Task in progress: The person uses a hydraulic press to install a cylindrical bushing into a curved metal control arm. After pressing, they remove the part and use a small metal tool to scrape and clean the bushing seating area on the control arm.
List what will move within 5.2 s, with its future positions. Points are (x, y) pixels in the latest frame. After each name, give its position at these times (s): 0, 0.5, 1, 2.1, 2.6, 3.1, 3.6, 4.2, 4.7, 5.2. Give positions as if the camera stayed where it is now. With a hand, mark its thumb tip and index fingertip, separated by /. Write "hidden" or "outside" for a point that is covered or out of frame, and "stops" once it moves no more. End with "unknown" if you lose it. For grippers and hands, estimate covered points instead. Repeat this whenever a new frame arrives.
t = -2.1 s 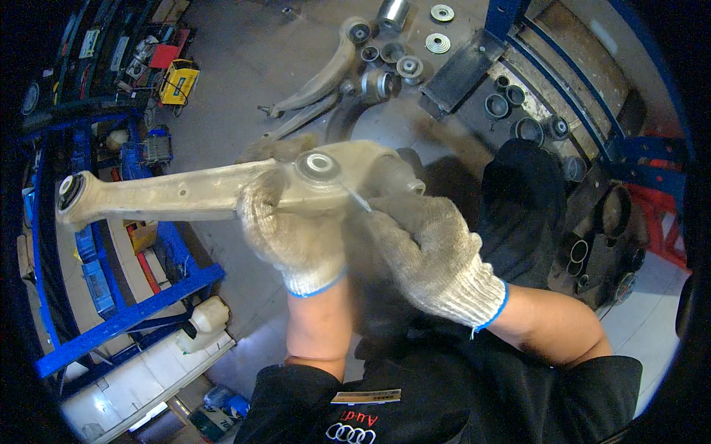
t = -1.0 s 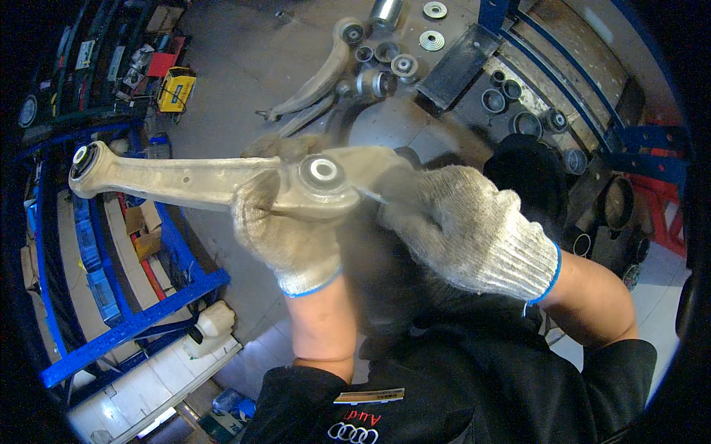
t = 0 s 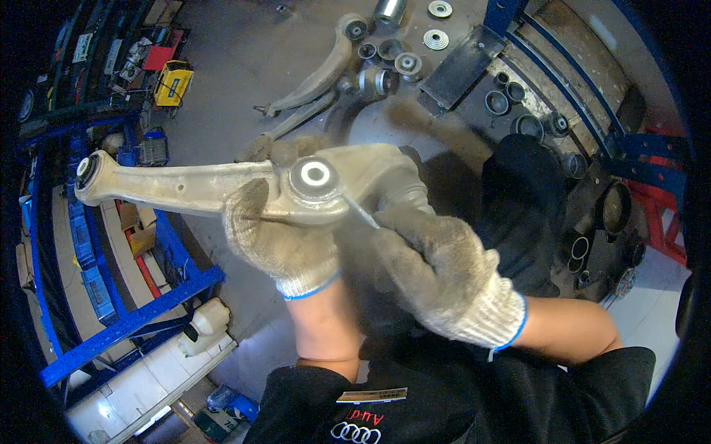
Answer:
silver control arm with central bushing: (267, 183) (278, 179) (274, 175) (275, 178) (277, 185) (277, 179) (283, 170) (296, 182) (298, 207) (305, 207)
small thin metal scraper: (367, 216) (380, 212) (366, 205) (359, 192) (370, 217) (371, 197) (386, 187) (385, 195) (413, 221) (422, 213)
left hand: (244, 194)/(273, 138) (252, 179)/(265, 146) (248, 171)/(263, 139) (252, 172)/(267, 145) (238, 185)/(268, 142) (277, 172)/(278, 148) (277, 174)/(278, 141) (276, 180)/(290, 142) (273, 209)/(279, 161) (317, 204)/(277, 171)
right hand: (378, 238)/(378, 238) (399, 240)/(399, 219) (367, 237)/(370, 226) (365, 223)/(365, 212) (382, 244)/(380, 234) (388, 216)/(390, 211) (390, 223)/(385, 212) (381, 224)/(375, 226) (435, 244)/(429, 229) (438, 242)/(430, 217)

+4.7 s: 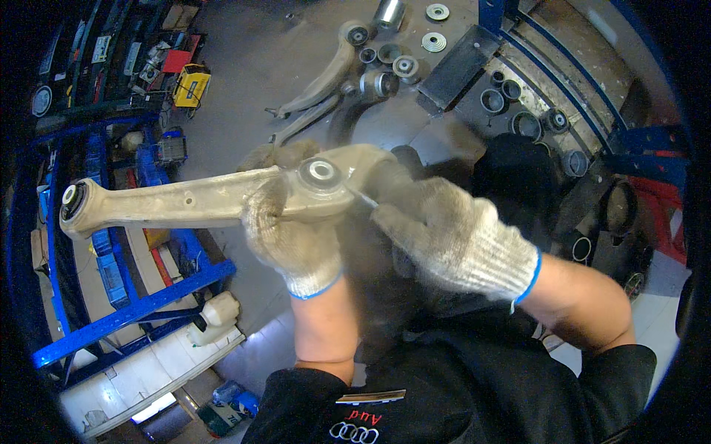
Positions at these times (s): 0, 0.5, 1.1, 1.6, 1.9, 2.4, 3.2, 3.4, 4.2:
silver control arm with central bushing: (274, 189) (279, 188) (260, 180) (245, 223) (260, 259) (302, 269) (322, 265) (313, 276) (305, 283)
small thin metal scraper: (369, 201) (370, 192) (361, 178) (389, 161) (396, 151) (390, 118) (388, 196) (366, 214) (340, 264)
left hand: (252, 188)/(262, 152) (284, 184)/(262, 160) (249, 184)/(257, 150) (228, 242)/(235, 181) (250, 286)/(252, 203) (324, 341)/(329, 291) (349, 290)/(331, 247) (335, 304)/(318, 262) (324, 307)/(319, 264)
right hand: (387, 221)/(388, 211) (385, 218)/(379, 196) (368, 222)/(369, 194) (383, 216)/(376, 186) (381, 225)/(376, 163) (389, 230)/(377, 131) (373, 276)/(393, 196) (362, 270)/(374, 213) (364, 262)/(345, 243)

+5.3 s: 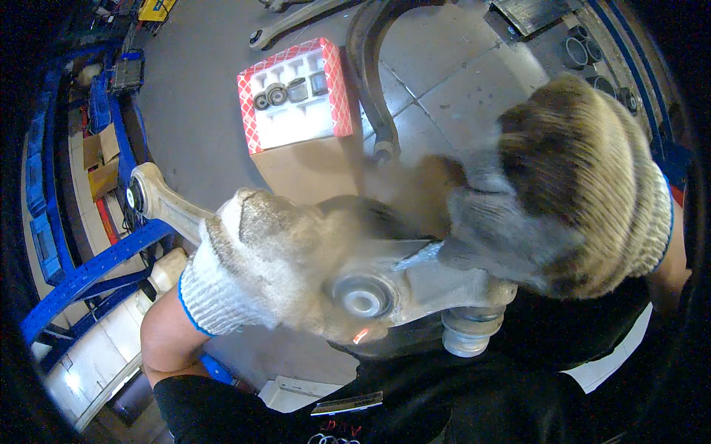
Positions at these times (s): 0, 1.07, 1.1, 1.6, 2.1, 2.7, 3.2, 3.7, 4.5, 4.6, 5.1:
silver control arm with central bushing: (313, 273) (310, 276) (308, 277) (312, 277) (300, 278) (312, 280) (304, 280) (300, 278) (296, 277) stops
small thin metal scraper: (422, 255) (413, 267) (411, 268) (424, 265) (408, 270) (429, 268) hidden hidden hidden hidden hidden
left hand: (369, 322)/(368, 241) (371, 300)/(376, 247) (367, 302)/(374, 250) (372, 329)/(379, 238) (353, 304)/(365, 242) (377, 352)/(390, 233) (372, 335)/(374, 225) (375, 331)/(374, 222) (370, 328)/(369, 223) (365, 331)/(363, 225) (374, 325)/(369, 220)
right hand: (492, 229)/(455, 198) (488, 256)/(451, 220) (485, 256)/(448, 223) (512, 264)/(478, 209) (487, 303)/(442, 263) (502, 275)/(468, 232) unknown

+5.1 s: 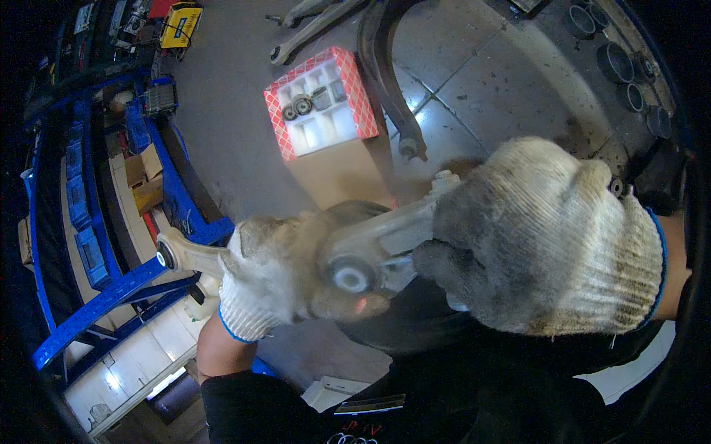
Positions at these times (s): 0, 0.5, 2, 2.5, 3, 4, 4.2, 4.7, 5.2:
silver control arm with central bushing: (309, 269) (311, 273) (323, 280) (321, 272) (323, 273) (315, 262) (314, 268) (311, 264) (320, 266)
left hand: (384, 314)/(379, 213) (388, 313)/(385, 214) (373, 320)/(355, 267) (379, 320)/(343, 260) (356, 323)/(342, 251) (377, 316)/(376, 218) (370, 317)/(363, 221) (352, 289)/(362, 219) (377, 307)/(373, 226)

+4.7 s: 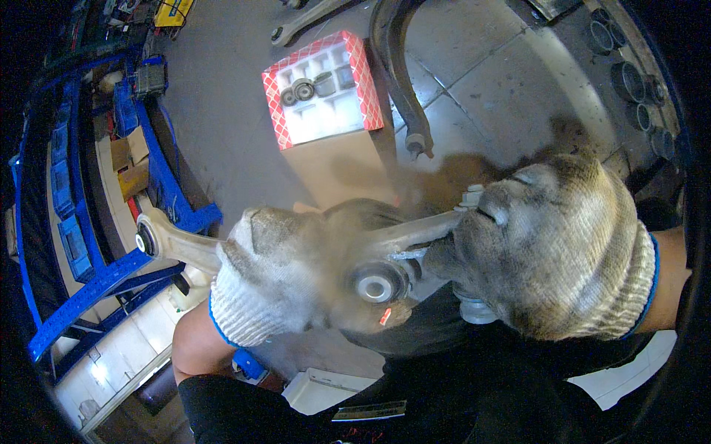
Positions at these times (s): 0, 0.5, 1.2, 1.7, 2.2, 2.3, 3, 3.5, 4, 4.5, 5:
silver control arm with central bushing: (325, 272) (336, 273) (333, 268) (339, 270) (342, 266) (347, 267) (393, 278) (403, 271) (390, 268) (334, 266) (343, 270)
small thin metal scraper: (412, 254) (431, 250) (416, 254) (427, 258) (425, 245) (439, 245) (458, 248) (465, 231) (458, 244) (470, 254) (457, 254)
left hand: (371, 299)/(382, 222) (400, 319)/(392, 230) (397, 293)/(386, 244) (393, 308)/(390, 256) (396, 320)/(385, 252) (391, 326)/(379, 254) (385, 308)/(394, 231) (363, 297)/(370, 227) (370, 313)/(376, 224) (372, 320)/(326, 228) (363, 308)/(344, 211)
right hand: (469, 279)/(438, 241) (514, 283)/(485, 247) (485, 260)/(456, 226) (491, 293)/(473, 236) (485, 269)/(459, 229) (489, 241)/(463, 217) (531, 209)/(499, 156) (555, 203)/(501, 142) (548, 223)/(506, 155) (568, 278)/(533, 224) (534, 282)/(488, 249)

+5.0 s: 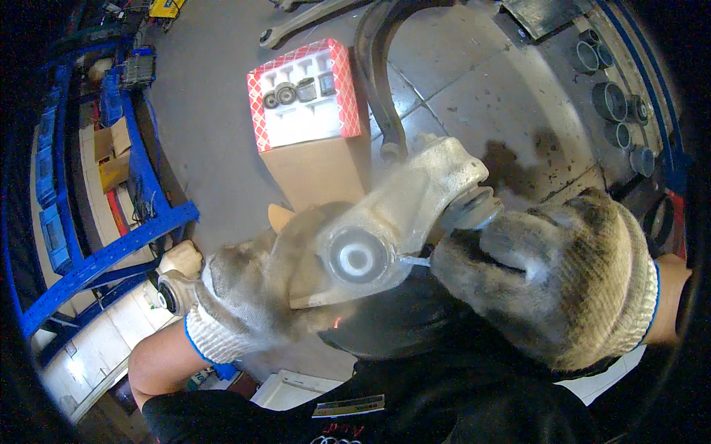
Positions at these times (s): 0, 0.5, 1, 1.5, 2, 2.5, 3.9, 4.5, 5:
silver control arm with central bushing: (311, 272) (315, 290) (300, 275) (300, 278) (309, 277) (311, 278) (314, 276) (311, 274) (318, 281)
small thin metal scraper: (418, 261) (408, 275) (387, 263) (397, 259) (418, 254) (426, 257) (418, 262) (404, 257) (426, 259)
left hand: (330, 310)/(313, 216) (325, 321)/(315, 230) (326, 303)/(310, 214) (325, 303)/(310, 215) (336, 305)/(313, 215) (336, 304)/(322, 209) (342, 303)/(326, 222) (337, 300)/(318, 217) (347, 308)/(331, 231)
right hand: (493, 291)/(447, 257) (493, 302)/(433, 269) (467, 291)/(414, 255) (434, 277)/(419, 253) (452, 265)/(443, 247) (473, 277)/(457, 254) (473, 266)/(449, 252) (458, 260)/(434, 235) (470, 262)/(454, 233)

